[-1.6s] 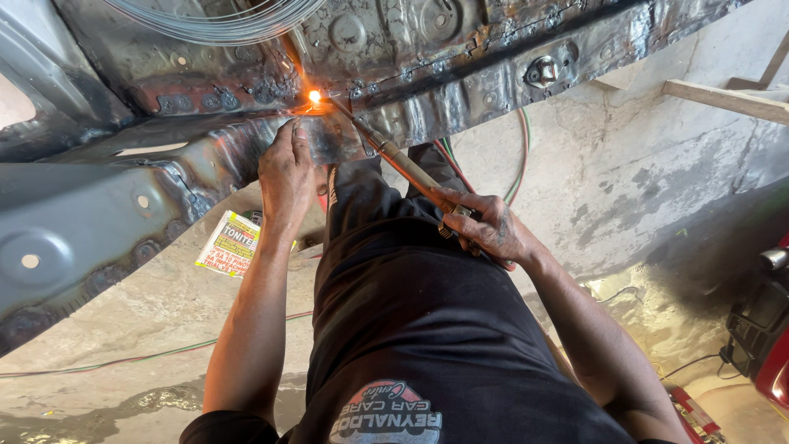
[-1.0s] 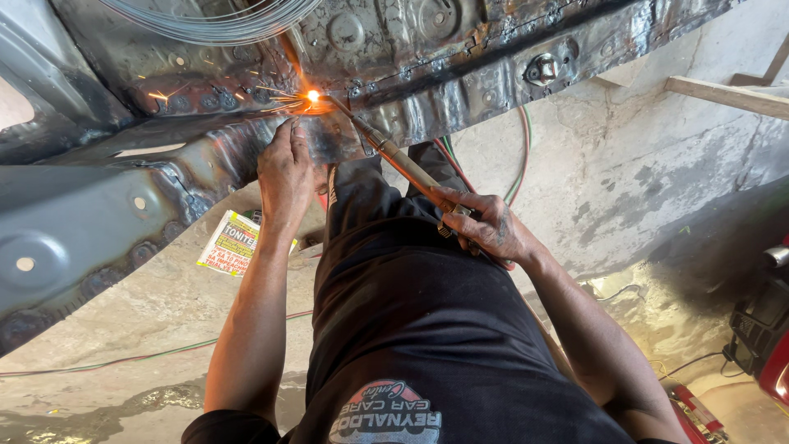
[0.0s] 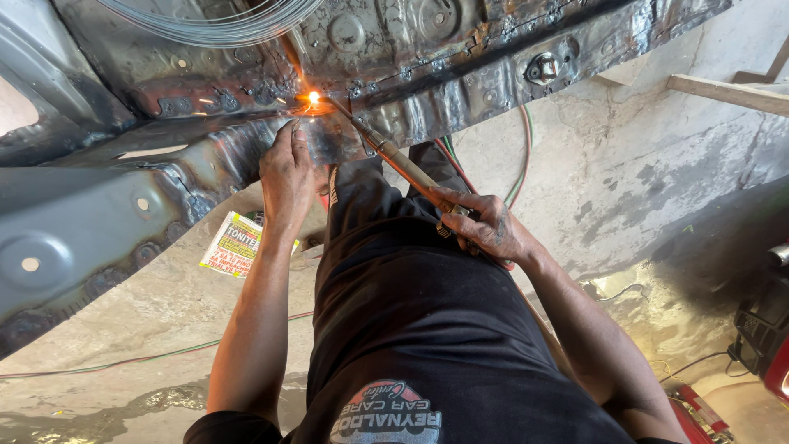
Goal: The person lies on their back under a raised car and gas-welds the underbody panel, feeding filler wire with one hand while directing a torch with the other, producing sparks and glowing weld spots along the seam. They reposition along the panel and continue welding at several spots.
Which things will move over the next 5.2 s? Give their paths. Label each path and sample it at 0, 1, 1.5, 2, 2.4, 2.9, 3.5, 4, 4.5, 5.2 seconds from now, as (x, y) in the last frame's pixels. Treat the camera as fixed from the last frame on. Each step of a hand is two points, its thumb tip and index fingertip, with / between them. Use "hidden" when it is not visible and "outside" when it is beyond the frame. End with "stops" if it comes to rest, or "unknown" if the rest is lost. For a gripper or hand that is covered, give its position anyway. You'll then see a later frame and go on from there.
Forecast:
thin filler wire piece: (300, 115) (302, 118) (300, 131) (301, 148) (306, 144) (312, 144) (307, 143) stops
left hand: (299, 130)/(295, 120) (303, 135)/(303, 120) (314, 146)/(294, 126) (312, 185)/(308, 160) (309, 183)/(304, 160) (313, 185)/(309, 164) (308, 184)/(304, 160) (308, 179)/(302, 155) stops

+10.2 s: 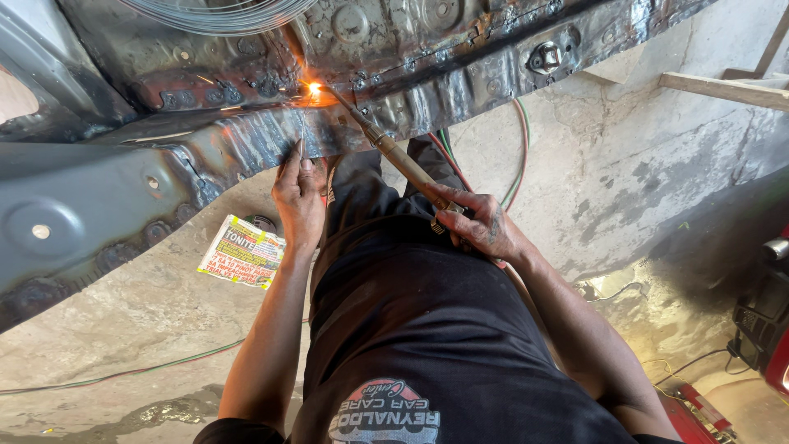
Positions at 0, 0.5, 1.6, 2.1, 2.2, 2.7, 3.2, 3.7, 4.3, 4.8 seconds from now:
left hand: (305, 160)/(301, 140) (308, 161)/(303, 141) (308, 160)/(308, 141) (311, 160)/(309, 140) (311, 159)/(309, 139) (314, 156)/(310, 137) (316, 157)/(316, 138) stops

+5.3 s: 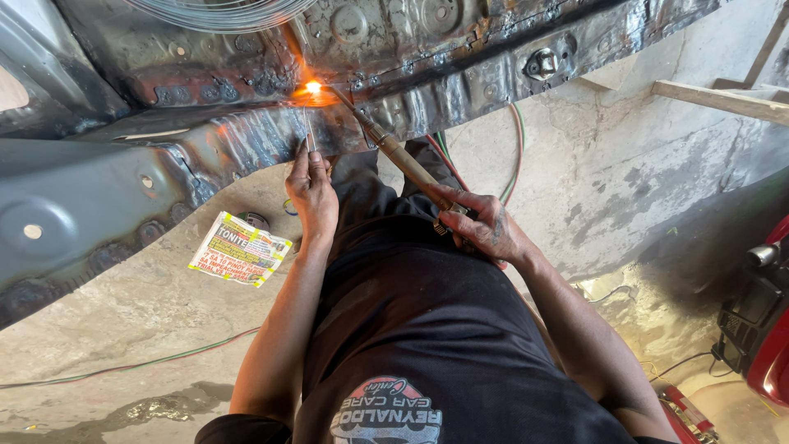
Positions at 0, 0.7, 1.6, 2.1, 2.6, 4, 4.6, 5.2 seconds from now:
thin filler wire piece: (308, 128) (301, 127) (287, 110) (288, 96) (295, 84) (310, 195) (290, 157) (297, 152)
left hand: (315, 150)/(313, 130) (316, 148)/(312, 129) (297, 144)/(283, 119) (289, 131)/(282, 102) (298, 119)/(295, 89) (298, 236)/(307, 231) (290, 205)/(300, 203) (294, 199)/(305, 197)

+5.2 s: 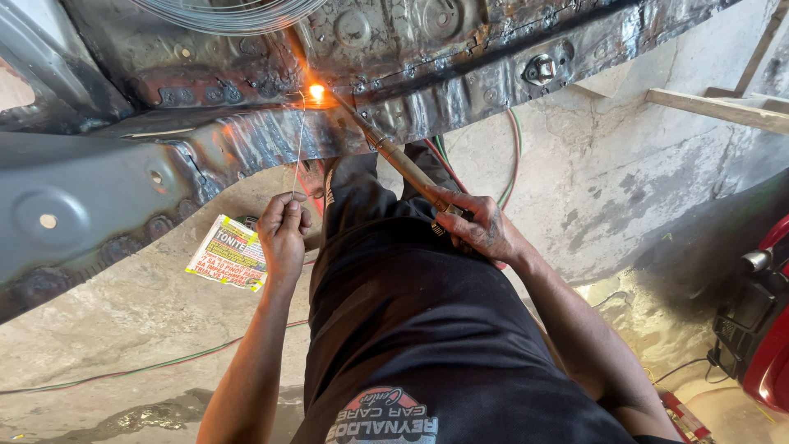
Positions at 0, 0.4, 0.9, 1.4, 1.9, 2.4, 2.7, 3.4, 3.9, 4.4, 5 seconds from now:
brass gas welding torch: (399, 163) (400, 162) (399, 162) (443, 151) (384, 249) (329, 301) (332, 321) (317, 298) (325, 290) (312, 263) (411, 201)
thin filler wire piece: (298, 154) (300, 151) (299, 153) (324, 160) (319, 227) (316, 283) (316, 305) (301, 283) (309, 277) (311, 247) (385, 204)
yellow-handled hammer: hidden hidden hidden outside outside outside outside (365, 78) (353, 78) (535, 3) outside
left hand: (295, 201)/(305, 200) (294, 198)/(304, 197) (296, 198)/(305, 196) (315, 221)/(319, 195) (377, 263)/(380, 241) (322, 301)/(345, 280) (327, 324)/(347, 299) (317, 297)/(339, 276) (324, 288)/(344, 267) (315, 258)/(338, 242) (420, 201)/(430, 183)
right hand: (438, 217)/(428, 188) (437, 217)/(428, 188) (436, 217)/(426, 187) (517, 231)/(498, 194) (487, 266)/(435, 245) outside outside (394, 86)/(372, 57) (382, 84)/(346, 52) (524, 16)/outside (503, 222)/(441, 175)

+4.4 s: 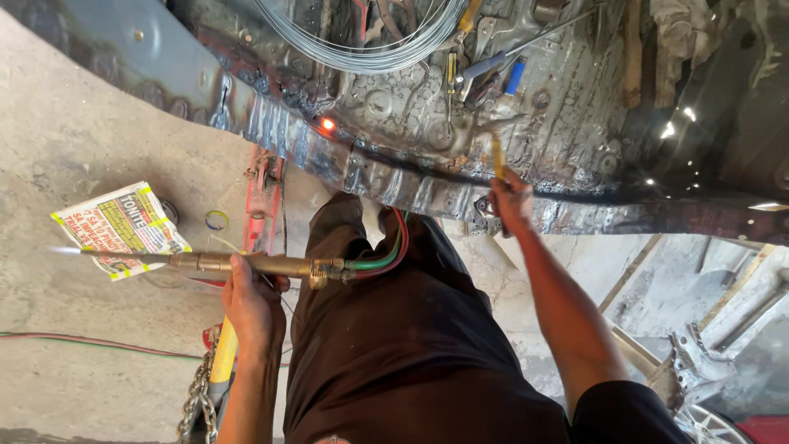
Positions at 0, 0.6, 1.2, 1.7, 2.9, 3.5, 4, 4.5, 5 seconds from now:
brass gas welding torch: (224, 263) (355, 248) (428, 185) (435, 173) (388, 162) (383, 159) (386, 162) stops
thin filler wire piece: (234, 247) (328, 243) (417, 239) (309, 173) (309, 178) (323, 173) (313, 171) (302, 166) (306, 162)
yellow-handled hammer: (499, 166) (521, 172) stops
left hand: (232, 259)/(263, 257) (363, 251)/(376, 244) (419, 193)/(428, 202) (302, 200)/(303, 192) (293, 211)/(294, 212) (307, 206)/(304, 204) (306, 209)/(304, 205) (301, 200)/(298, 202) (311, 202)/(310, 202)
right hand: (489, 174)/(489, 158) (420, 302)/(388, 240) (469, 273)/(467, 215) (468, 264)/(471, 209) (426, 217)/(412, 179) (419, 205)/(409, 172) (422, 206)/(411, 174) (418, 208)/(408, 176) (429, 204)/(417, 175)

